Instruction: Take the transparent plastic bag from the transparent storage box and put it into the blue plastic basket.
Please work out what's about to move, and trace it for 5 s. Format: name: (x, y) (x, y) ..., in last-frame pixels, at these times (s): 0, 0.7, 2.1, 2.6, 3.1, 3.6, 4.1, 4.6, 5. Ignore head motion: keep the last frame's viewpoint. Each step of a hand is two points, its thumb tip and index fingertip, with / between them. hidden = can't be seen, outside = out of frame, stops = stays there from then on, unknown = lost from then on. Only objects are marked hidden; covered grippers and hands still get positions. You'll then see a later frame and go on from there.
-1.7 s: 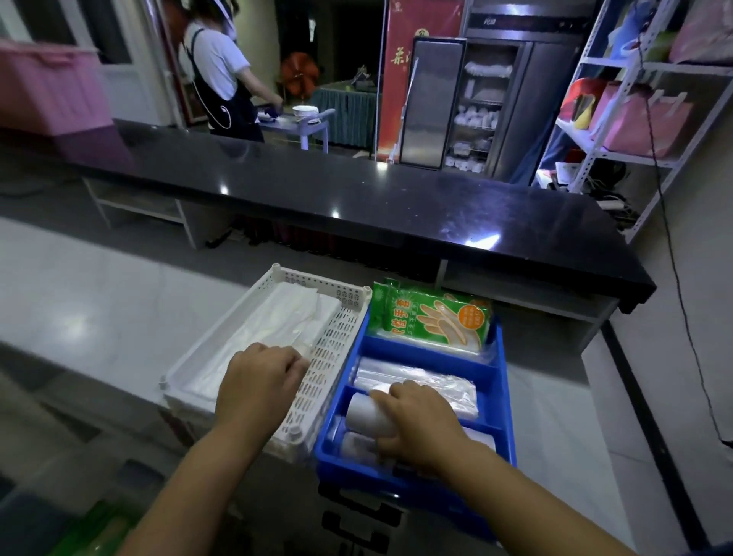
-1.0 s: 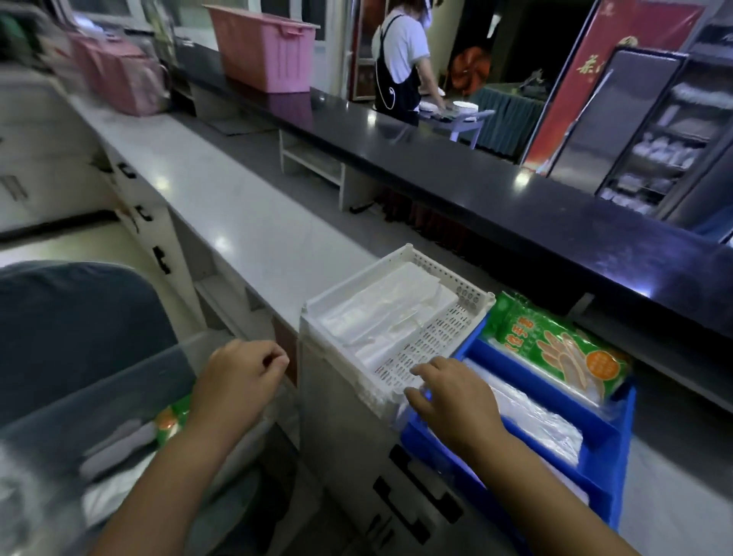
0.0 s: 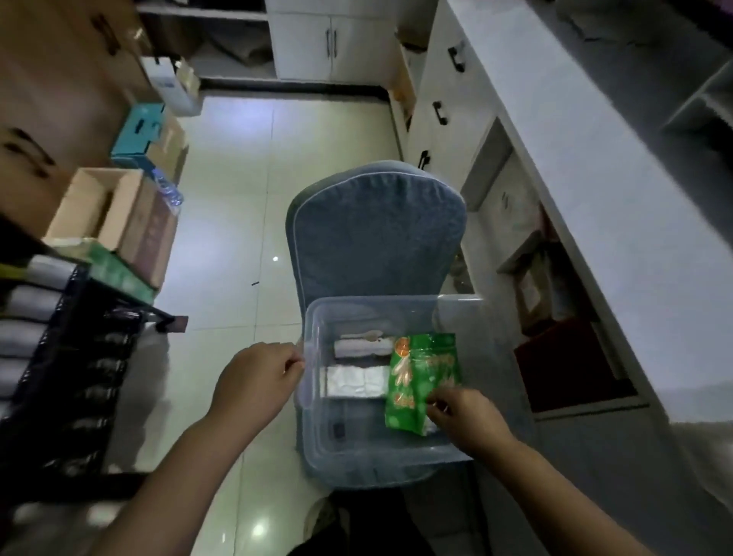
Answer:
banded bundle of whitish plastic bags: (355, 382) (349, 376) (333, 346) (348, 343) (356, 344) (370, 328) (432, 309) (607, 381) outside
banded bundle of clear plastic bags: hidden hidden hidden (439, 371) (435, 384) (430, 335) (465, 303) (653, 389) outside
left hand: (299, 357)/(303, 367) (308, 337)/(309, 337) (330, 344)/(328, 348) (345, 340)/(343, 344) (351, 341)/(346, 344) (366, 321)/(363, 326) (434, 294)/(446, 306) (670, 413)/(632, 374) outside
right hand: (426, 405)/(426, 404) (371, 376)/(363, 361) (409, 377)/(439, 369) (389, 380)/(397, 378) (422, 388)/(444, 393) (421, 345)/(430, 339) (470, 305)/(460, 307) (649, 387)/(695, 368) outside

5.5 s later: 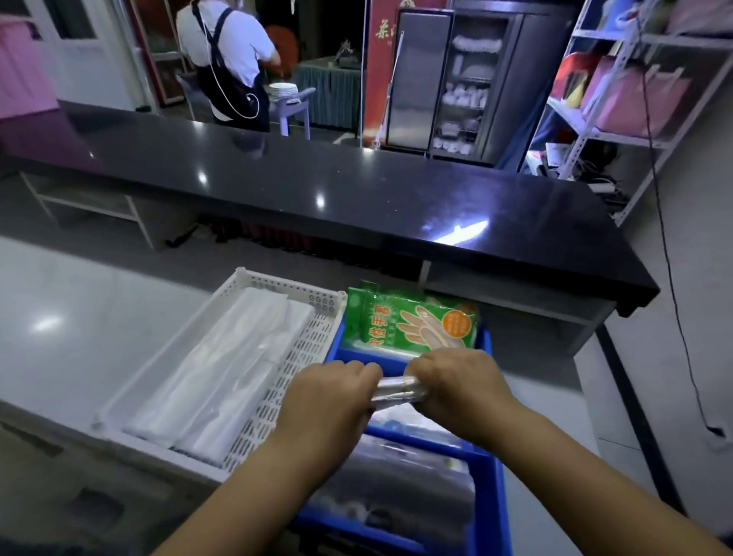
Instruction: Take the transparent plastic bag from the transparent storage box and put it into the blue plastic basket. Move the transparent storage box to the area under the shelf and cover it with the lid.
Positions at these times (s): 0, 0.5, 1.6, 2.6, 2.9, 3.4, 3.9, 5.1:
banded bundle of whitish plastic bags: (395, 393) (478, 354) (382, 387) (391, 374) (408, 376) (407, 380) (410, 393) hidden
banded bundle of clear plastic bags: (395, 385) (482, 345) (384, 378) (392, 364) (410, 367) (409, 372) (413, 381) hidden
left hand: (353, 425)/(357, 407) (391, 390)/(395, 382) (384, 410)/(386, 411) (379, 386)/(381, 382) (369, 384)/(382, 365) (340, 395)/(356, 377) (274, 433)/(279, 414) outside
right hand: (423, 408)/(429, 397) (515, 379)/(527, 377) (420, 400)/(426, 393) (430, 371)/(431, 364) (438, 394)/(441, 390) (463, 413)/(455, 394) (368, 421)/(373, 428) outside

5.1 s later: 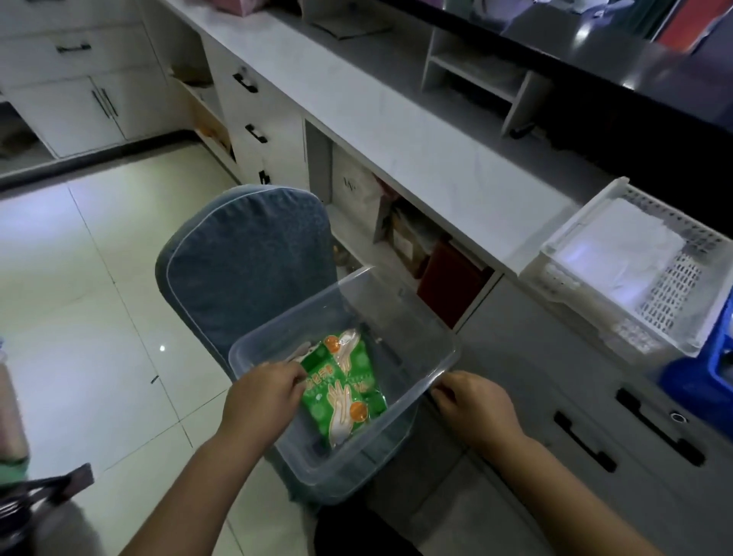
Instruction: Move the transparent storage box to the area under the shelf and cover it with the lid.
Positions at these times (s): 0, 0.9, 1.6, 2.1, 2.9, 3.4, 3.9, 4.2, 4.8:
transparent storage box: (344, 378) (345, 377) (336, 394) (402, 503) outside outside outside outside outside
left hand: (303, 375)/(308, 370) (297, 296)/(299, 294) (318, 303)/(311, 303) (402, 383)/(396, 381) outside outside outside outside outside
right hand: (433, 385)/(430, 388) (399, 373)/(397, 379) (389, 411)/(390, 408) outside outside unknown

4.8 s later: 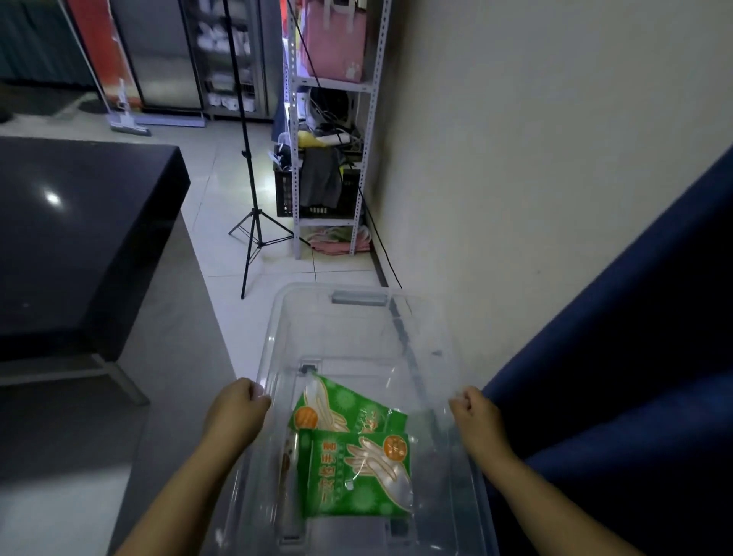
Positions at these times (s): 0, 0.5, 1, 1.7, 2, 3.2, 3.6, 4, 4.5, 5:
transparent storage box: (361, 430) (345, 294) (327, 217) (259, 165) (230, 154) (104, 104) (139, 88) (154, 75) (174, 71) (214, 103)
left hand: (263, 399)/(260, 407) (271, 280)/(271, 280) (265, 218)/(266, 219) (201, 166)/(202, 167) (175, 150)/(175, 150) (48, 95)/(49, 93) (96, 76)/(94, 75) (120, 62)/(117, 62) (151, 63)/(148, 63) (192, 96)/(190, 96)
right hand: (455, 403)/(463, 415) (412, 273)/(418, 277) (367, 196)/(373, 195) (292, 146)/(296, 146) (259, 134)/(263, 141) (146, 97)/(148, 101) (175, 85)/(174, 87) (189, 75)/(189, 76) (204, 76)/(202, 73) (239, 107)/(243, 109)

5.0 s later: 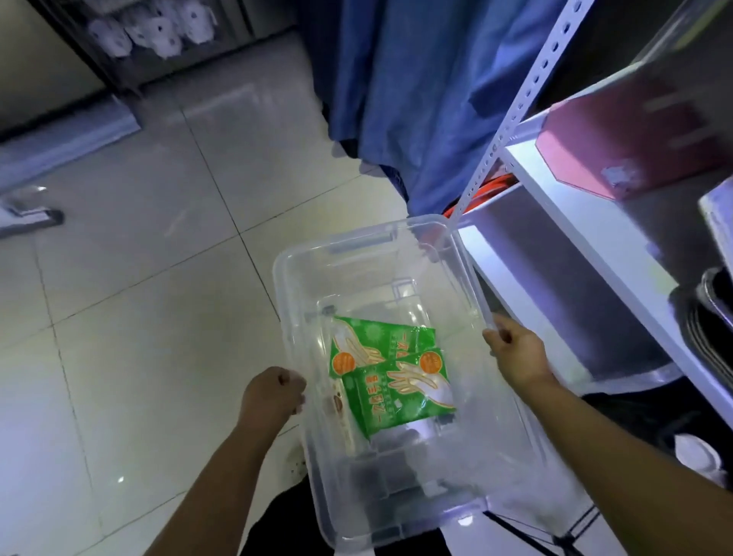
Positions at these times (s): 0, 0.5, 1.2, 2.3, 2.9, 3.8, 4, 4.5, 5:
transparent storage box: (401, 378) (392, 338) (392, 331) (398, 337) (398, 337) (398, 337) (398, 337) (398, 337) (412, 334)
transparent box lid: (619, 378) (619, 378) (619, 378) (600, 371) (476, 300) (401, 332) (397, 332) (397, 334) (413, 335)
left hand: (301, 385)/(301, 394) (337, 348)/(338, 355) (357, 348)/(352, 357) (406, 341)/(409, 337) (442, 293)/(479, 270) (348, 356)/(361, 359) (352, 358)/(356, 364) (345, 363)/(356, 366) (376, 338)/(389, 325)
right hand: (484, 332)/(485, 322) (454, 327)/(450, 317) (442, 323)/(447, 311) (625, 352)/(622, 363) (479, 386)/(488, 386) (451, 418)/(447, 421) (438, 413)/(442, 414) (424, 394)/(431, 412) (458, 389)/(466, 399)

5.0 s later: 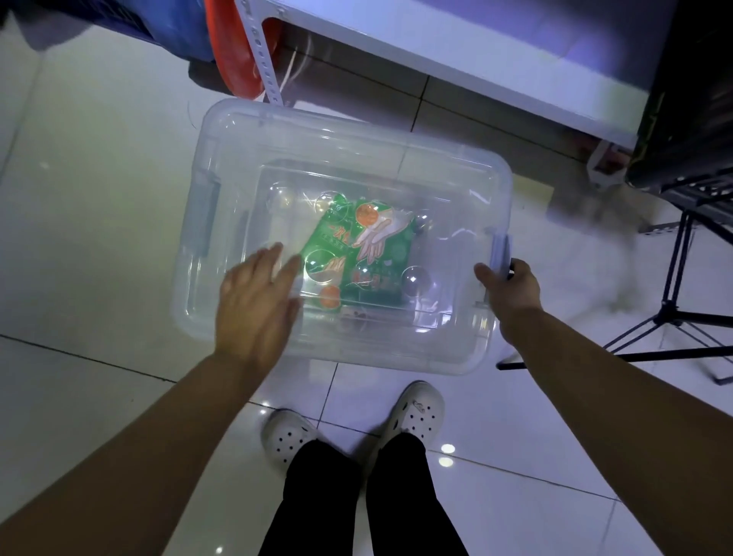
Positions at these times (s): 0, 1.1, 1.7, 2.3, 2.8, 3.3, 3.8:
transparent storage box: (346, 243) (351, 239) (360, 246) (646, 127) outside outside outside
transparent box lid: (346, 235) (366, 243) (361, 247) (550, 172) (643, 46) outside outside
left hand: (293, 301)/(294, 260) (216, 233)/(187, 217) (200, 224)/(189, 242) outside outside outside outside
right hand: (479, 262)/(496, 265) (483, 268)/(503, 259) (501, 276)/(507, 267) outside outside (613, 1)/outside outside

